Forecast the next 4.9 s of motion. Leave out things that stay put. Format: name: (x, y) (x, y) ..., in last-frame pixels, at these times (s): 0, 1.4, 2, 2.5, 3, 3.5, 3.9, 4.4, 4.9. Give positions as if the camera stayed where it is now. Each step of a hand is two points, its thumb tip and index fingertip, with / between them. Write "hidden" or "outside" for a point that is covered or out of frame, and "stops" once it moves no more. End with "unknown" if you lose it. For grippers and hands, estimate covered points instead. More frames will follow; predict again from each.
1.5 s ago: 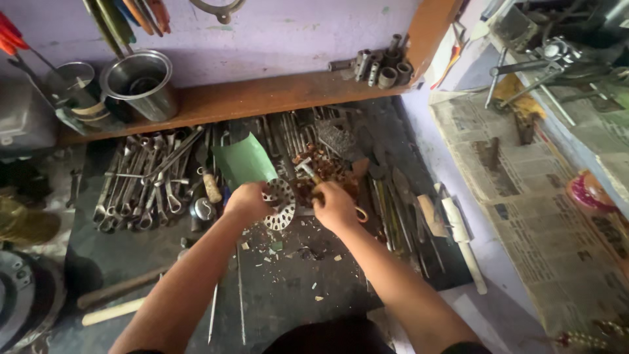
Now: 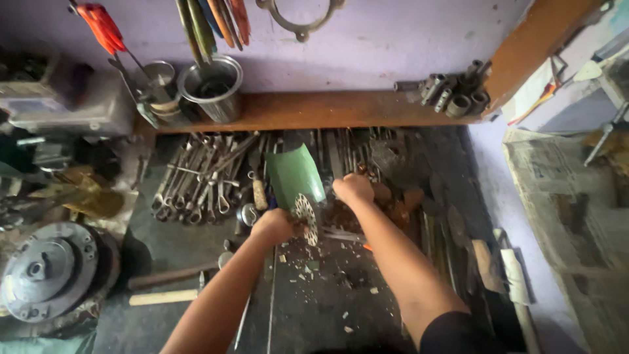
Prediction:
perforated metal disc: (306, 219) (310, 227) (310, 229) (306, 233) (321, 243) (328, 243) (330, 243) (331, 243) (328, 239)
flat metal file: (336, 165) (367, 211) (328, 228) (321, 229) (326, 232) (333, 226) stops
left hand: (307, 232)/(291, 227) (302, 233)/(299, 231) (300, 246)/(295, 238) (300, 251)/(293, 243) (319, 250)/(311, 242) (330, 257)/(317, 218) (338, 253)/(320, 203) (342, 259)/(327, 210) (338, 259)/(322, 204)
right hand: (340, 184)/(344, 189) (352, 213)/(351, 211) (337, 240)/(334, 215) (332, 241)/(326, 221) (336, 246)/(332, 223) (341, 238)/(337, 217) stops

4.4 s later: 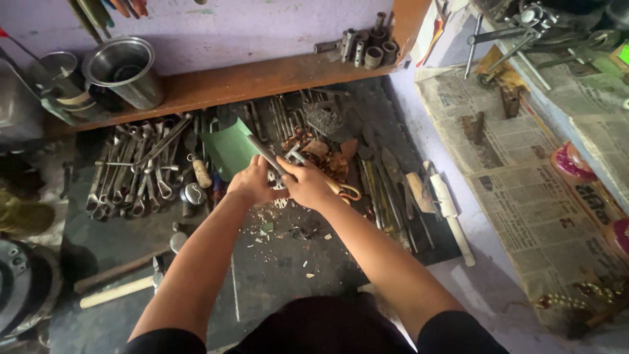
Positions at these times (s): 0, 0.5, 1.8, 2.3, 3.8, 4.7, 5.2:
left hand: (288, 197)/(265, 157) (285, 199)/(261, 155) (282, 179)/(261, 153) (283, 186)/(257, 155) (284, 177)/(256, 151) (279, 179)/(255, 155) (283, 188)/(252, 153)

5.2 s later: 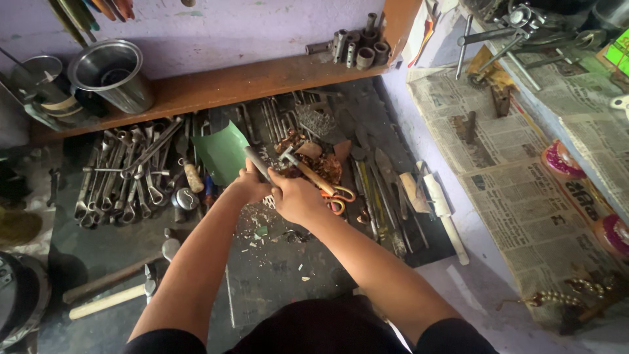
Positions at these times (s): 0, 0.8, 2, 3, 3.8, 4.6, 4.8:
flat metal file: (265, 171) (266, 169) (266, 170) (268, 180) (263, 171) (253, 165) (257, 166)
right hand: (275, 188)/(269, 168) (276, 186)/(271, 166) (275, 187)/(271, 166) (281, 200)/(275, 180) (272, 184)/(265, 165) (262, 178)/(257, 159) (266, 183)/(261, 164)

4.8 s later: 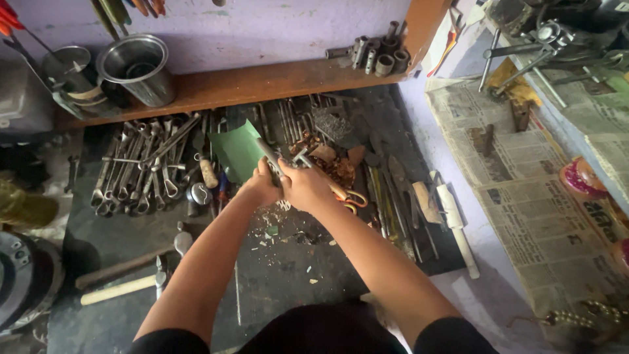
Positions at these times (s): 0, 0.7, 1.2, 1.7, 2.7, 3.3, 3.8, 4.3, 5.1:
flat metal file: (276, 162) (275, 164) (273, 162) (286, 177) (285, 175) (277, 169) (267, 157) (279, 161) (273, 164)
left hand: (291, 191)/(261, 154) (291, 196)/(259, 153) (291, 189)/(259, 156) (295, 203)/(260, 156) (293, 203)/(258, 155) (293, 201)/(259, 159) (296, 207)/(275, 160) (290, 187)/(264, 157) (289, 187)/(256, 152)
right hand: (284, 179)/(280, 160) (286, 181)/(279, 162) (281, 178)/(275, 158) (300, 200)/(293, 176) (296, 199)/(292, 176) (292, 192)/(286, 170) (273, 168)/(269, 154) (289, 180)/(284, 159) (286, 182)/(280, 162)

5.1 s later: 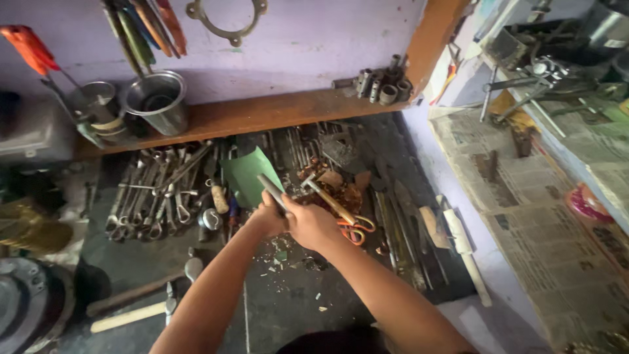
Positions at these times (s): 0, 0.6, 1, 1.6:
flat metal file: (279, 198) (297, 200) (286, 194) (300, 209)
left hand: (294, 219)/(262, 185) (299, 238)/(272, 178) (295, 221)/(264, 184) (303, 227)/(264, 183)
right hand: (291, 215)/(285, 195) (308, 217)/(305, 195) (295, 213)/(291, 193) (304, 213)/(301, 199)

